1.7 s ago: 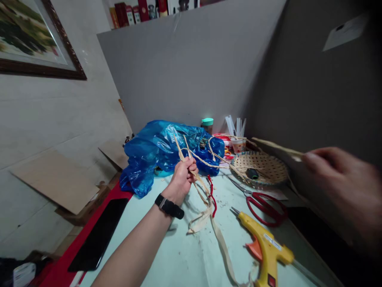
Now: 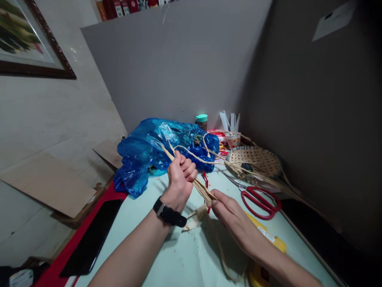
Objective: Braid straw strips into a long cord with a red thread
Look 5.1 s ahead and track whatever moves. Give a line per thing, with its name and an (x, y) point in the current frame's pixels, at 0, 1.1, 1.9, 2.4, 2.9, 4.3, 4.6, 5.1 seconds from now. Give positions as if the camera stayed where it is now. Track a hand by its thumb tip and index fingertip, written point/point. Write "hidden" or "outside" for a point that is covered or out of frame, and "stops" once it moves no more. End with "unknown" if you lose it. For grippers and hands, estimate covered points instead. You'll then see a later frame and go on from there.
bundle of straw strips: (201, 188) (220, 185) (227, 183) (226, 179) (214, 171) (220, 192) (218, 197) (219, 195)
left hand: (177, 148)/(181, 164) (227, 192)/(232, 194) (225, 189)/(232, 192) (221, 180)/(229, 186) (218, 170)/(222, 176) (234, 180)/(241, 186) (235, 183)/(243, 190) (230, 190)/(233, 199)
right hand: (214, 199)/(207, 203) (226, 183)/(225, 188) (233, 181)/(231, 184) (240, 175)/(242, 177) unknown

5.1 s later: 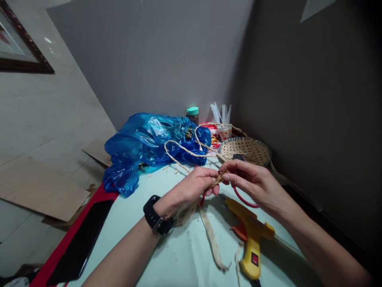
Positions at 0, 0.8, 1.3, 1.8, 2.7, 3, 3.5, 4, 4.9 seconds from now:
red-handled scissors: (240, 195) (238, 184) (237, 181) (248, 182) (247, 201) (245, 204) (245, 206) (244, 205) (249, 208)
bundle of straw strips: (209, 188) (225, 174) (209, 166) (209, 161) (222, 173) (197, 214) (196, 220) (196, 222) (199, 230)
left hand: (220, 181)/(222, 191) (222, 172)/(224, 186) (216, 164)/(216, 179) (214, 161)/(221, 171) (226, 177)/(239, 182) (223, 185)/(221, 190) (223, 189)/(221, 191) (226, 190)/(225, 193) (231, 199)/(232, 202)
right hand: (224, 175)/(222, 174) (232, 162)/(227, 165) (248, 189)/(245, 188) (239, 194)/(239, 169) (233, 198)/(230, 184) (232, 200)/(239, 206) (235, 202)/(243, 213) (235, 203)/(247, 212) (238, 208)/(253, 219)

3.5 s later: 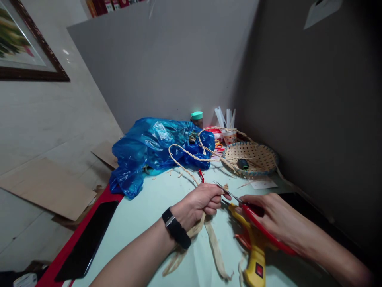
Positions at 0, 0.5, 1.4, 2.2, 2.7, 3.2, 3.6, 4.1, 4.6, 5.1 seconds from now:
red-handled scissors: (249, 214) (249, 212) (253, 216) (264, 198) (257, 199) stops
bundle of straw strips: (199, 226) (198, 227) (202, 235) (179, 201) (231, 183) (248, 161) (256, 149) (250, 180) stops
single straw strip: hidden hidden hidden hidden hidden hidden hidden (256, 134) (209, 183) (210, 187)
left hand: (227, 195)/(225, 197) (229, 196)/(229, 199) (234, 205)/(235, 208) (207, 165)/(207, 173) (231, 181)/(239, 191) (254, 212)/(274, 219) (187, 183)/(189, 187) (203, 207)/(201, 205) (198, 200)/(193, 198) (203, 202)/(202, 200)
right hand: (239, 209)/(248, 221) (239, 210)/(252, 220) (242, 215)/(258, 228) (268, 203)/(269, 204) (237, 196)/(228, 181) unknown

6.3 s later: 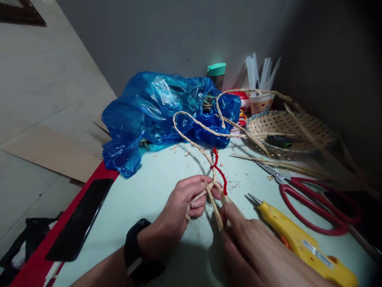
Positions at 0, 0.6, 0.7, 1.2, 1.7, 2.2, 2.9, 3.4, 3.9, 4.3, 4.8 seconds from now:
braided straw cord: (184, 113) (185, 117) (185, 117) (184, 117) (184, 116) (183, 117) (181, 116) (177, 116) (180, 117) stops
single straw strip: (217, 215) (211, 232) (205, 223) hidden hidden hidden hidden (177, 264) (173, 263) (190, 230) (205, 199)
left hand: (210, 184)/(216, 187) (218, 187)/(222, 190) (216, 187)/(220, 191) (218, 188)/(217, 190) (218, 190)/(218, 196) (218, 190)/(216, 195) (218, 194)/(219, 201) (215, 191)/(214, 196) (214, 194)/(209, 190) (213, 198)/(214, 199) (208, 196)/(211, 207)
right hand: (222, 230)/(205, 208) (225, 200)/(227, 203) (226, 201)/(224, 198) (226, 199)/(220, 197) (226, 196)/(222, 208) (225, 202)/(220, 213) (233, 226)/(215, 222) (221, 201)/(223, 206) (210, 197)/(215, 213) (216, 193)/(223, 217) (220, 196)/(226, 220)

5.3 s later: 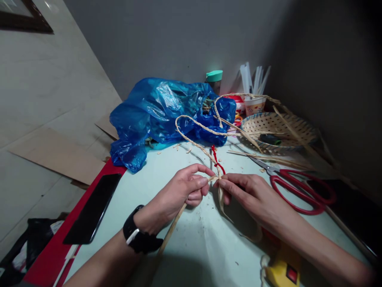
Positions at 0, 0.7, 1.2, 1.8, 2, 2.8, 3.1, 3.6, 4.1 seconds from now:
single straw strip: (172, 227) hidden hidden (209, 249) (210, 249) (250, 239) (250, 238) (247, 239) (227, 243)
left hand: (211, 180)/(216, 177) (209, 181)/(213, 188) (208, 181)/(209, 189) (209, 183)/(210, 190) (208, 183)/(212, 190) (217, 188)/(217, 174) (215, 191)/(214, 179) (219, 184)/(214, 183) (213, 184)/(213, 189)
right hand: (220, 181)/(226, 203) (217, 183)/(223, 203) (214, 181)/(216, 198) (215, 189)/(214, 200) (213, 192)/(215, 201) (215, 191)/(220, 203) (214, 192)/(215, 200) (214, 189)/(209, 181) (220, 192)/(221, 199)

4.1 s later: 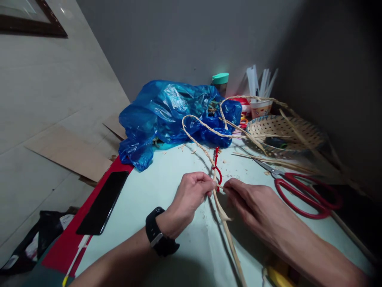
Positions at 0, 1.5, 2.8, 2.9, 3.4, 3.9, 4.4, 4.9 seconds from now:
single straw strip: (230, 241) (264, 260) hidden hidden (215, 258) (201, 250) (215, 249) (204, 247)
left hand: (217, 184)/(217, 189) (213, 188)/(217, 194) (218, 196)/(223, 203) (218, 198)/(223, 207) (221, 198)/(220, 201) (219, 195)/(217, 186) (213, 202)/(215, 206) (217, 220)/(225, 214)
right hand: (224, 192)/(225, 199) (218, 187)/(218, 203) (228, 198)/(227, 202) (229, 202)/(230, 207) (219, 207)/(218, 207) (214, 189)/(212, 196) (217, 193)/(219, 208) (218, 193)/(221, 213)

